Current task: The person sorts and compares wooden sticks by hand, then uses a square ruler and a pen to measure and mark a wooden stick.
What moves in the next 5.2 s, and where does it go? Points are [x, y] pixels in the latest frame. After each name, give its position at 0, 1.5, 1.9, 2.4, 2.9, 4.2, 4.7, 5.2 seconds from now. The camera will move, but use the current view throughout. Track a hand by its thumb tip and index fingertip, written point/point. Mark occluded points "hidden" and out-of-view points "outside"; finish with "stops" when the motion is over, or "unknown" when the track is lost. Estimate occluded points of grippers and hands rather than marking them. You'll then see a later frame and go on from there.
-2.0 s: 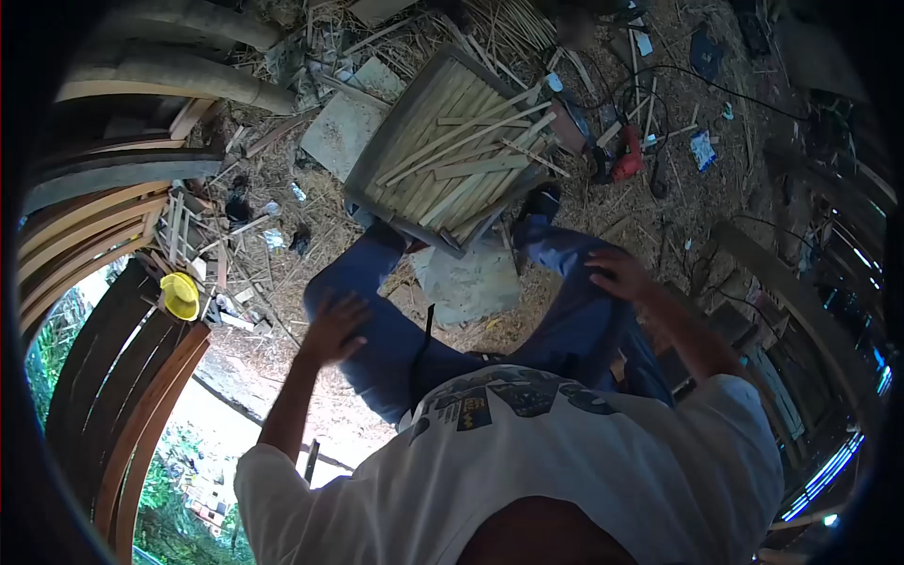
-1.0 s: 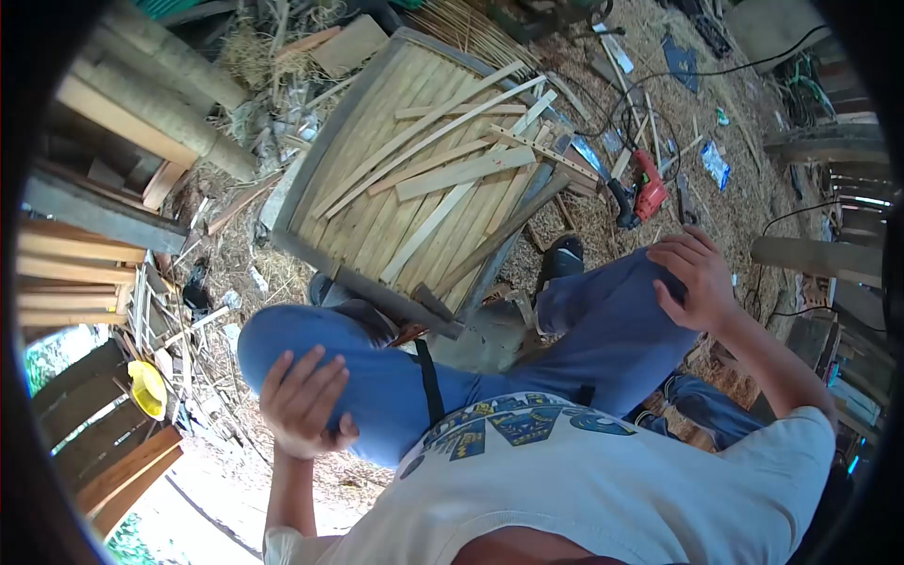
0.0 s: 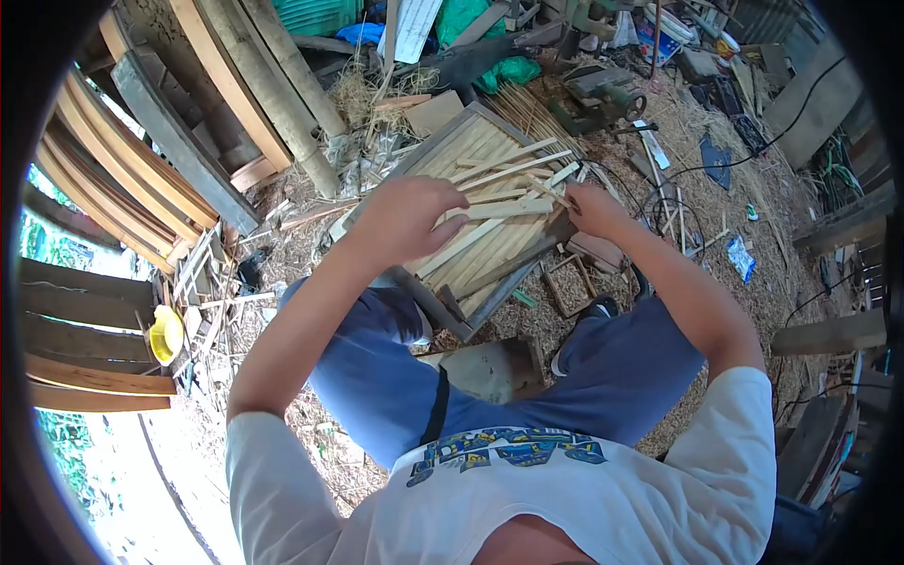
short drilled wooden stick: [494, 161] [494, 161] [494, 161] [467, 163] [482, 139] [488, 178] [487, 134] [478, 139]
short drilled wooden stick: [551, 192] [519, 161] [551, 144] [561, 158] [545, 174] [523, 189] [516, 175] [534, 142]
short drilled wooden stick: [492, 196] [492, 196] [492, 196] [568, 167] [561, 192] [564, 159] [551, 147] [564, 132]
short drilled wooden stick: [544, 219] [544, 219] [544, 219] [544, 219] [544, 219] [583, 171] [574, 160] [585, 147]
left hand: [456, 219]/[458, 212] [454, 190]/[454, 165] [464, 210]/[463, 204] [465, 170]/[455, 166] [474, 150]/[471, 154] [506, 183]/[504, 188] [489, 145]/[488, 162] [482, 142]/[487, 147]
right hand: [572, 209]/[571, 199] [535, 171]/[533, 161] [577, 154]/[574, 147] [569, 191]/[574, 182] [568, 205]/[565, 190] [565, 194]/[571, 202] [550, 187]/[553, 195] [559, 170]/[556, 176]

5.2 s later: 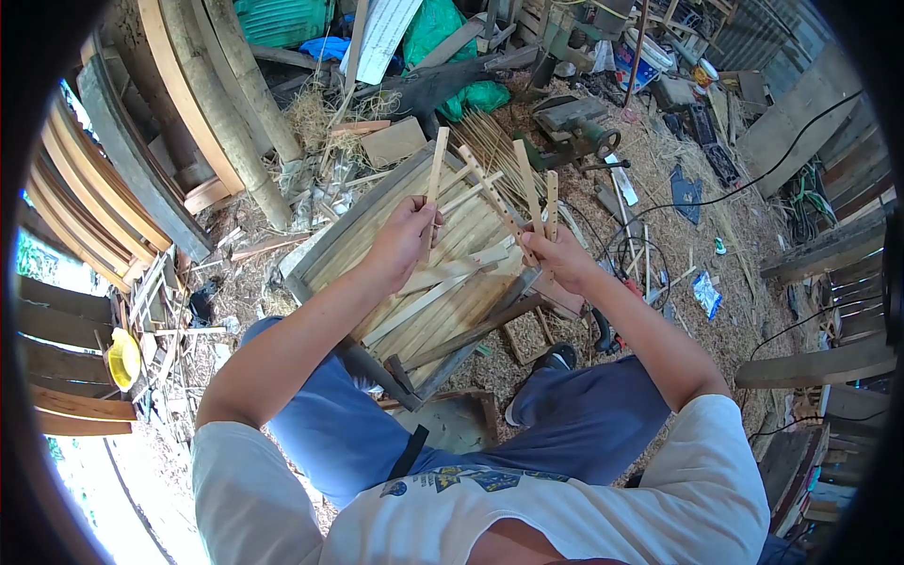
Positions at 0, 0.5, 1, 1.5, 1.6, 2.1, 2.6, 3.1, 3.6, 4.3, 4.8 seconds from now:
short drilled wooden stick: [431, 195] [444, 197] [439, 195] [393, 181] [398, 197] [401, 194] [416, 214] [418, 205] [428, 200] [397, 163] [374, 192]
short drilled wooden stick: [494, 201] [475, 191] [457, 197] [430, 200] [426, 198] [438, 217] [437, 225] [448, 222] [448, 211] [433, 170] [435, 185]
short drilled wooden stick: [530, 191] [512, 187] [497, 191] [485, 183] [473, 187] [454, 217] [418, 200] [422, 202] [426, 198] [413, 176] [410, 190]
short drilled wooden stick: [552, 209] [526, 216] [511, 218] [503, 211] [506, 207] [492, 220] [516, 206] [482, 205] [460, 220] [443, 173] [444, 187]
left hand: [434, 203]/[439, 207] [458, 205]/[457, 202] [429, 177]/[446, 187] [419, 176]/[433, 186] [417, 175]/[431, 186] [438, 176]/[445, 187] [419, 173]/[433, 186] [419, 174]/[439, 182] [435, 175]/[444, 174] [433, 158]/[436, 147] [403, 133]/[425, 126]
right hand: [520, 236]/[517, 240] [496, 236]/[498, 238] [482, 243]/[489, 243] [474, 227]/[477, 232] [483, 220]/[479, 229] [477, 235]/[468, 246] [512, 200]/[508, 206] [486, 224]/[483, 216] [461, 230]/[463, 225] [459, 213]/[450, 209] [446, 246]/[441, 228]

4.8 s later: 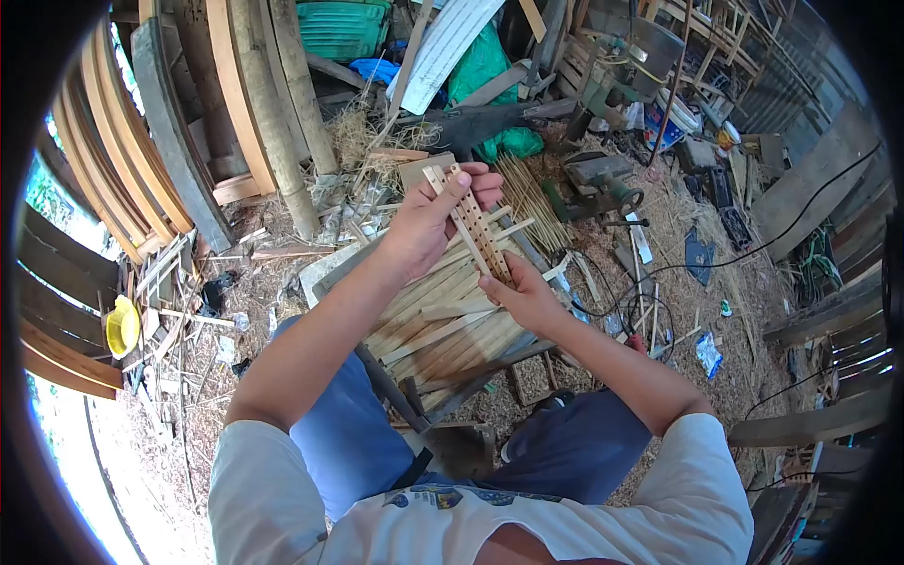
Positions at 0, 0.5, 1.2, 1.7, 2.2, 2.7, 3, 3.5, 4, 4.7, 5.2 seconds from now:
long drilled wooden stick: [494, 216] [494, 216] [494, 216] [494, 216] [444, 243] [455, 210] [441, 209] [499, 171] [537, 186] [527, 198] [545, 202]
short drilled wooden stick: [472, 223] [481, 228] [382, 191] [351, 216] [303, 230] [296, 235] [322, 249] [399, 256] [395, 243] [387, 235] [455, 219]
short drilled wooden stick: [480, 223] [488, 226] [389, 188] [355, 216] [300, 231] [281, 243] [317, 251] [402, 257] [411, 222] [407, 246] [407, 246]
short drilled wooden stick: [460, 225] [467, 232] [376, 198] [335, 224] [268, 246] [249, 261] [285, 268] [391, 250] [426, 246] stops
short drilled wooden stick: [487, 226] [496, 224] [393, 187] [356, 218] [303, 233] [289, 242] [321, 253] [396, 261] [430, 257] stops
left hand: [463, 172]/[482, 168] [480, 195]/[499, 191] [375, 152]/[387, 147] [355, 170]/[366, 166] [297, 178]/[316, 171] [285, 178]/[302, 175] [316, 193]/[333, 191] [407, 201]/[409, 208] [438, 195]/[428, 187] [415, 184]/[414, 186] [439, 198]/[441, 201]
right hand: [480, 281]/[476, 264] [526, 240]/[500, 246] [498, 254]/[491, 241] [447, 255]/[433, 246] [448, 240]/[443, 233] [504, 237]/[508, 222] [479, 212]/[480, 203] [516, 184]/[519, 181] [550, 200]/[553, 198] [540, 208]/[543, 206] [557, 211]/[559, 211]

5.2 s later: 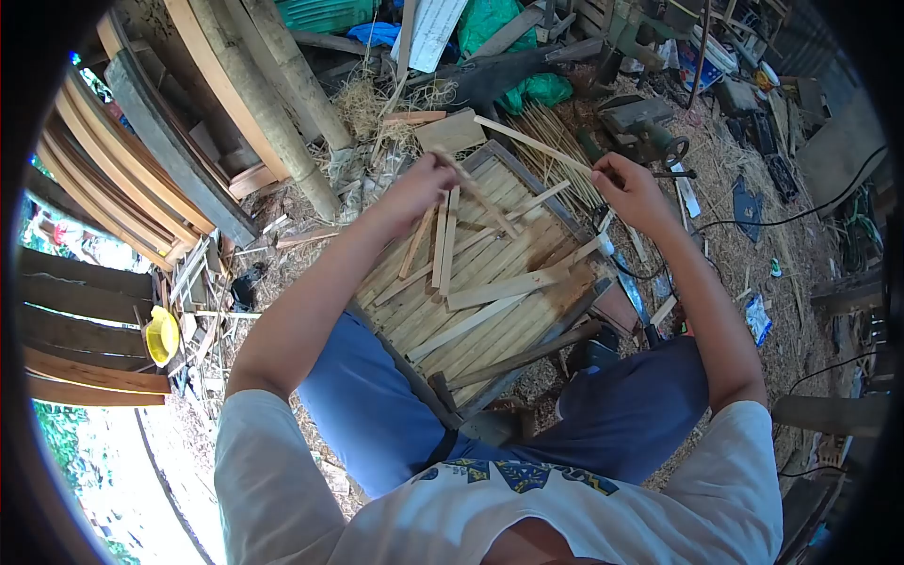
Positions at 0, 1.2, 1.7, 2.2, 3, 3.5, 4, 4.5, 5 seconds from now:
long drilled wooden stick: [579, 167] [555, 161] stops
short drilled wooden stick: [421, 234] [413, 201] [420, 207] stops
left hand: [452, 170]/[457, 172] [419, 154]/[430, 153] [415, 151]/[424, 148] [420, 155]/[426, 146] [424, 162]/[426, 149] stops
right hand: [594, 175]/[597, 173] [575, 170]/[571, 159] [576, 172]/[571, 162] [579, 173]/[578, 161] [575, 168]/[568, 154] stops

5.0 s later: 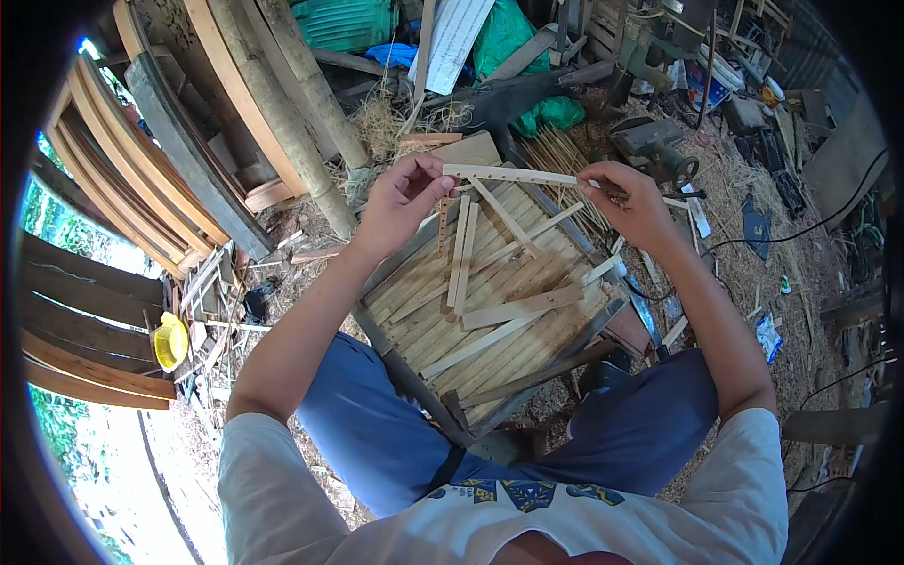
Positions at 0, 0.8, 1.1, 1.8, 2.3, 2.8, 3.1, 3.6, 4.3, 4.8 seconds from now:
short drilled wooden stick: [442, 222] [442, 223] [443, 222] [440, 220] [438, 221] [439, 228] [443, 249] [453, 273] [460, 278] [454, 275]
left hand: [448, 183]/[445, 175] [448, 183]/[447, 175] [448, 183]/[447, 177] [440, 185]/[437, 175] [439, 183]/[436, 171] [434, 178]/[434, 172] [435, 175]/[438, 182] [447, 191]/[449, 202] [457, 195]/[460, 207] [456, 198]/[458, 205]

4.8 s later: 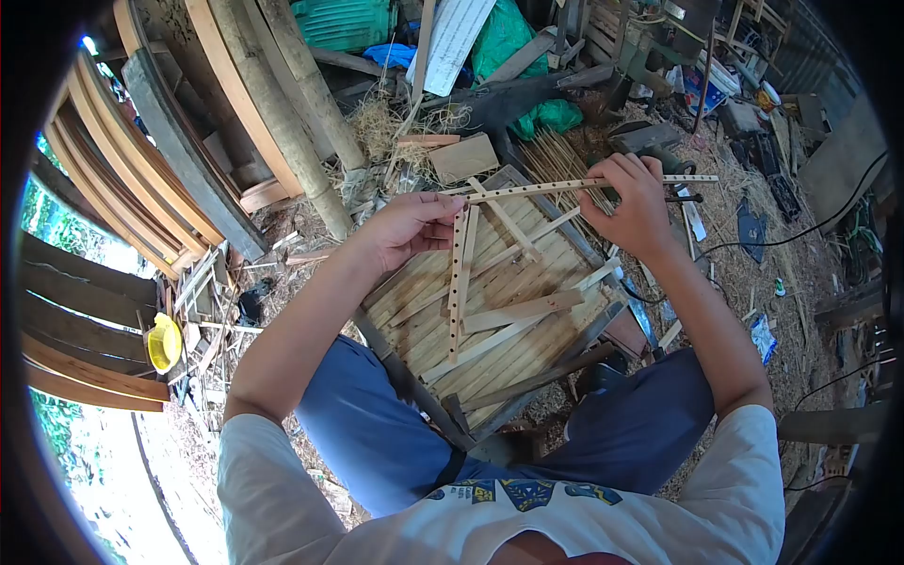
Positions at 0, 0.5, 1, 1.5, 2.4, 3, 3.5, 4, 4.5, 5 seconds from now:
short drilled wooden stick: [456, 278] [456, 277] [454, 277] [455, 270] [448, 232] [444, 226] stops
left hand: [459, 201]/[461, 208] [456, 198]/[460, 210] [460, 199]/[462, 208] [458, 195]/[459, 206] [448, 186]/[447, 178] [443, 188]/[442, 175] stops

